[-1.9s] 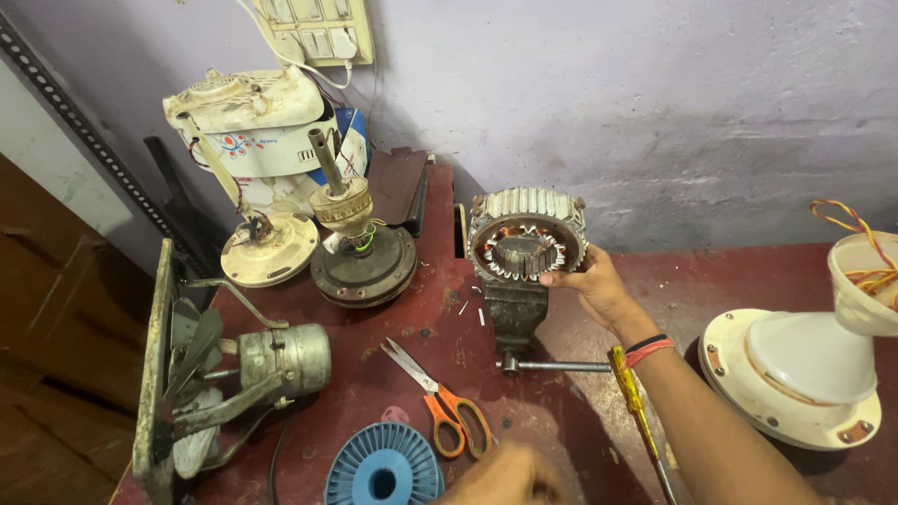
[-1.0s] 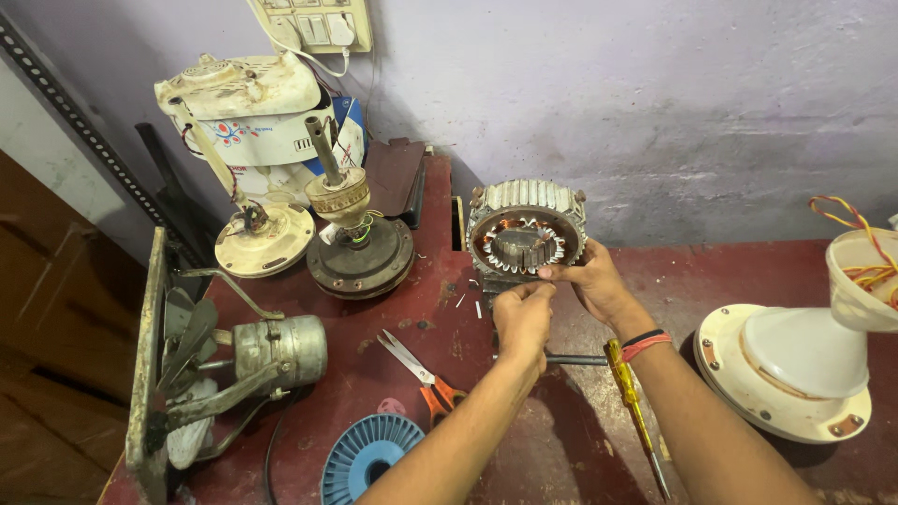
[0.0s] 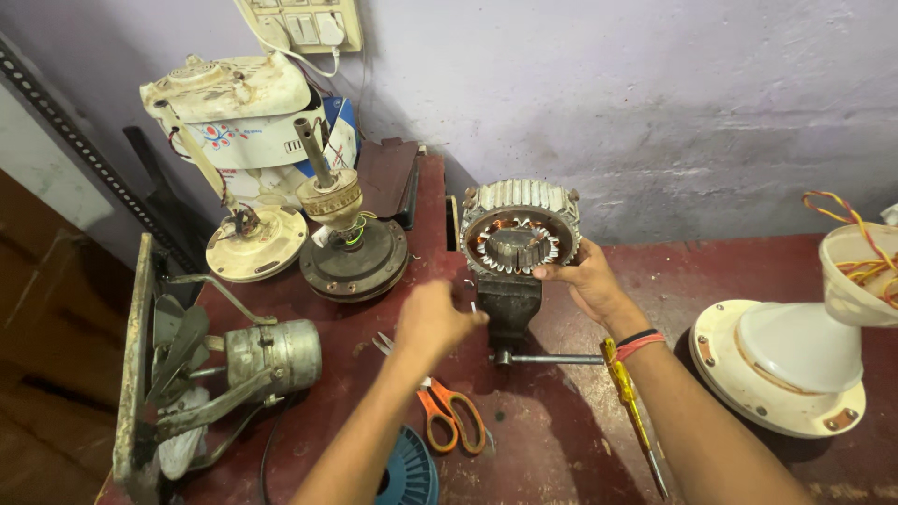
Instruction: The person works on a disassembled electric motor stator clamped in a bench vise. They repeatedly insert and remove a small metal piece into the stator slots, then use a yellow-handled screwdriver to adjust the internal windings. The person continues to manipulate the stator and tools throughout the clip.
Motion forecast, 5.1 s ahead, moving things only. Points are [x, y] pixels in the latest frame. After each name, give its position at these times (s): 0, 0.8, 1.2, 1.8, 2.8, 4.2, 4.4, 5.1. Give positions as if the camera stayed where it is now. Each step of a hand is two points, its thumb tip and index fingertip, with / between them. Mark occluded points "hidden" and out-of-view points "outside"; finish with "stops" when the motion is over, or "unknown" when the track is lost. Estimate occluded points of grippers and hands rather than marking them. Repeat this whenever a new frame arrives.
thin metal wire piece: hidden hidden hidden hidden hidden [513, 270] [513, 271] [521, 291]
left hand: [483, 322]/[455, 305] [524, 299]/[503, 282] [524, 308]/[500, 289] [484, 304]/[474, 297] [499, 300]/[501, 286] [492, 309]/[507, 266] stops
right hand: [538, 273]/[543, 236] [539, 271]/[538, 233] [537, 279]/[533, 241] [563, 338]/[576, 306] [545, 310]/[545, 298] [520, 268]/[527, 263] [519, 271]/[527, 264] [527, 297]/[528, 285]

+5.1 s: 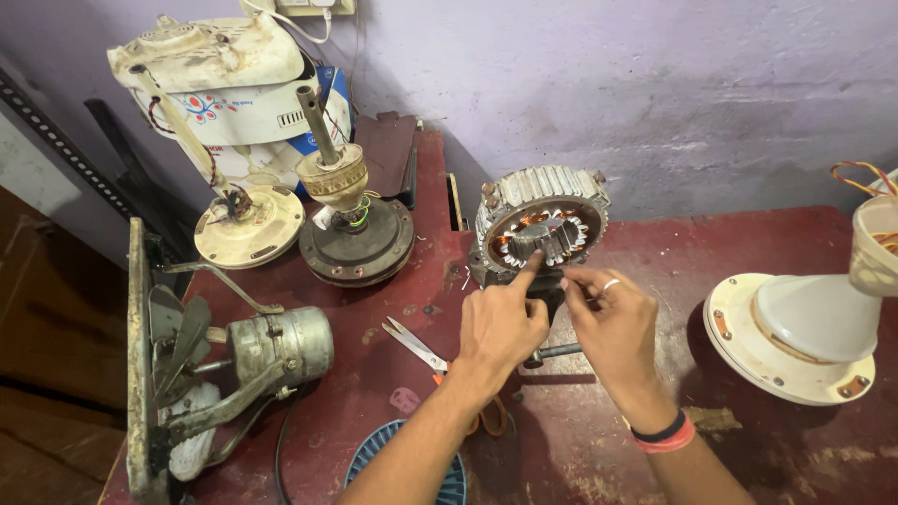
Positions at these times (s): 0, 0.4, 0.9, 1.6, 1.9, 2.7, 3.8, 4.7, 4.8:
thin metal wire piece: [561, 276] [556, 264] [571, 292] [566, 266] [558, 257] [566, 260] [550, 258] hidden hidden
left hand: [532, 302]/[537, 248] [540, 294]/[532, 245] [561, 270]/[537, 248] [553, 274]/[539, 245] [552, 276]/[538, 248] [443, 197]/[486, 202] [469, 202]/[506, 200] stops
right hand: [568, 283]/[569, 270] [561, 270]/[564, 254] [581, 302]/[585, 289] [573, 270]/[576, 260] [565, 262]/[570, 250] [571, 264]/[580, 257] [555, 260]/[567, 255] [578, 280]/[580, 281] [576, 277]/[579, 282]

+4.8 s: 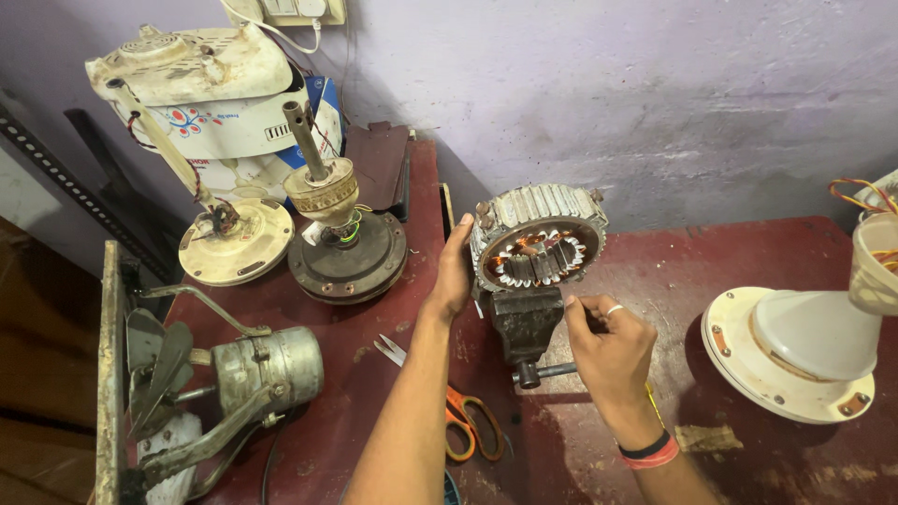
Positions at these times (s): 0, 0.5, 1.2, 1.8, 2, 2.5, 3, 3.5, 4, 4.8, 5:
left hand: [465, 217]/[500, 212] [465, 219]/[499, 216] [487, 198]/[511, 211] [495, 201]/[519, 215] [490, 204]/[517, 217] [491, 203]/[518, 215] [458, 214]/[468, 221] [507, 290]/[501, 278] [542, 297]/[542, 289] [561, 306]/[559, 286] [560, 311]/[559, 280]
right hand: [573, 298]/[575, 302] [575, 306]/[577, 309] [576, 299]/[581, 312] [577, 321]/[583, 323] [569, 306]/[597, 284] [548, 288]/[551, 232] [551, 295]/[548, 249] [557, 299]/[550, 246] [559, 289]/[552, 239] [574, 294]/[575, 292] [577, 290]/[578, 289]

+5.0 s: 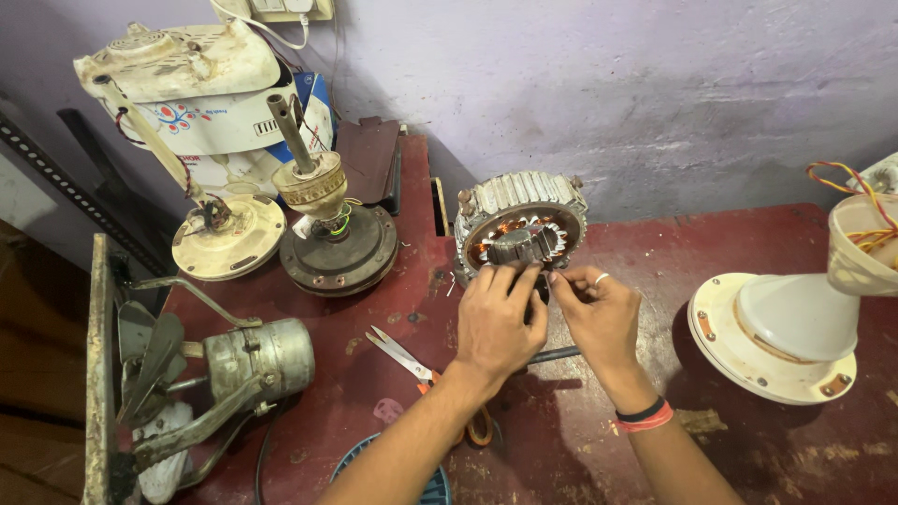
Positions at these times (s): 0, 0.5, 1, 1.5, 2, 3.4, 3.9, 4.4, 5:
thin metal wire piece: [550, 272] hidden hidden hidden hidden [523, 243] [549, 275] [527, 258] [546, 273]
left hand: [537, 295]/[536, 264] [541, 308]/[548, 268] [544, 309]/[554, 268] [544, 311]/[554, 274] [543, 306]/[557, 274] [521, 296]/[517, 256] [513, 292]/[510, 249] [514, 293]/[504, 237] [538, 288]/[508, 240]
right hand: [556, 276]/[558, 274] [552, 290]/[559, 292] [566, 345]/[570, 339] [576, 342]/[580, 339] [574, 341]/[581, 344] [527, 244]/[533, 236] [554, 286]/[558, 272] [533, 263]/[538, 254] [552, 275]/[557, 273]

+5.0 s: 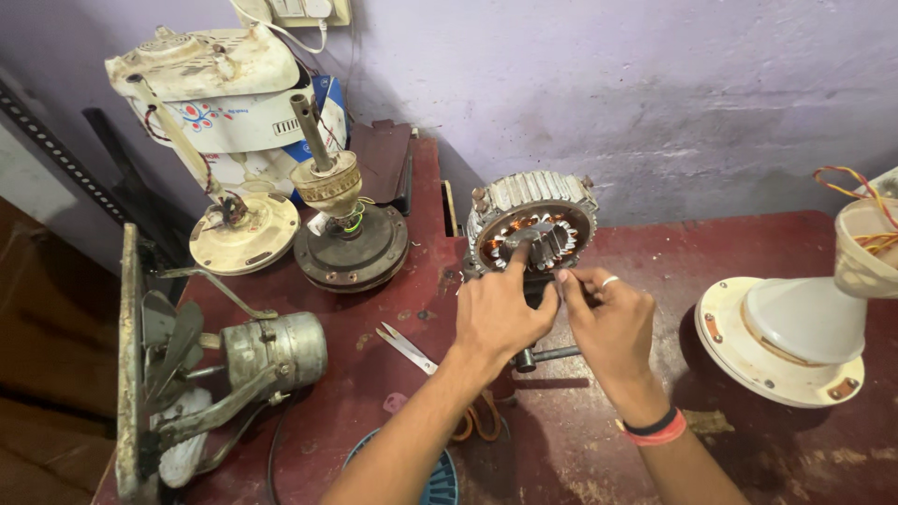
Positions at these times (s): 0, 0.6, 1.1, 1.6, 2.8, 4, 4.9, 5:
left hand: [550, 285]/[521, 239] [547, 273]/[523, 241] [547, 277]/[525, 234] [554, 281]/[530, 236] [556, 262]/[528, 238] [553, 287]/[551, 280] [571, 297]/[554, 299] [577, 296]/[555, 304]
right hand: [564, 272]/[569, 271] [565, 267]/[570, 267] [559, 265]/[563, 264] [562, 262]/[564, 265] [572, 281]/[573, 290] [563, 266]/[603, 199] [557, 272]/[547, 228] [567, 264]/[552, 226]

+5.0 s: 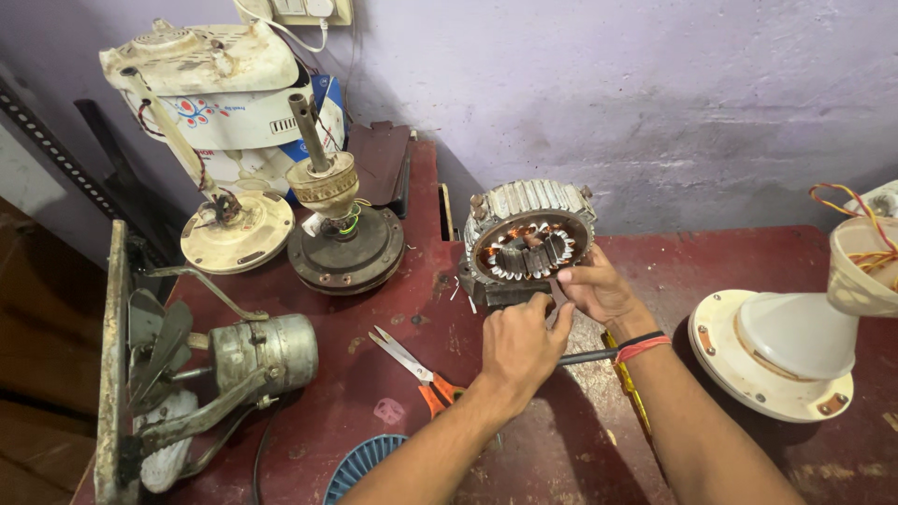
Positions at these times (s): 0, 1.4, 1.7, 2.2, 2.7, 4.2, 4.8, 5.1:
left hand: [572, 306]/[550, 314] [571, 302]/[564, 308] [570, 301]/[562, 301] [548, 287]/[536, 298] [537, 283]/[523, 296] [539, 278]/[526, 290] [541, 286]/[551, 264] [551, 291]/[568, 262]
right hand: [562, 273]/[548, 234] [550, 268]/[540, 240] [544, 272]/[537, 238] [551, 277]/[542, 235] [550, 282]/[541, 240] [544, 276]/[543, 237] [583, 320]/[588, 308] [596, 341]/[606, 330]

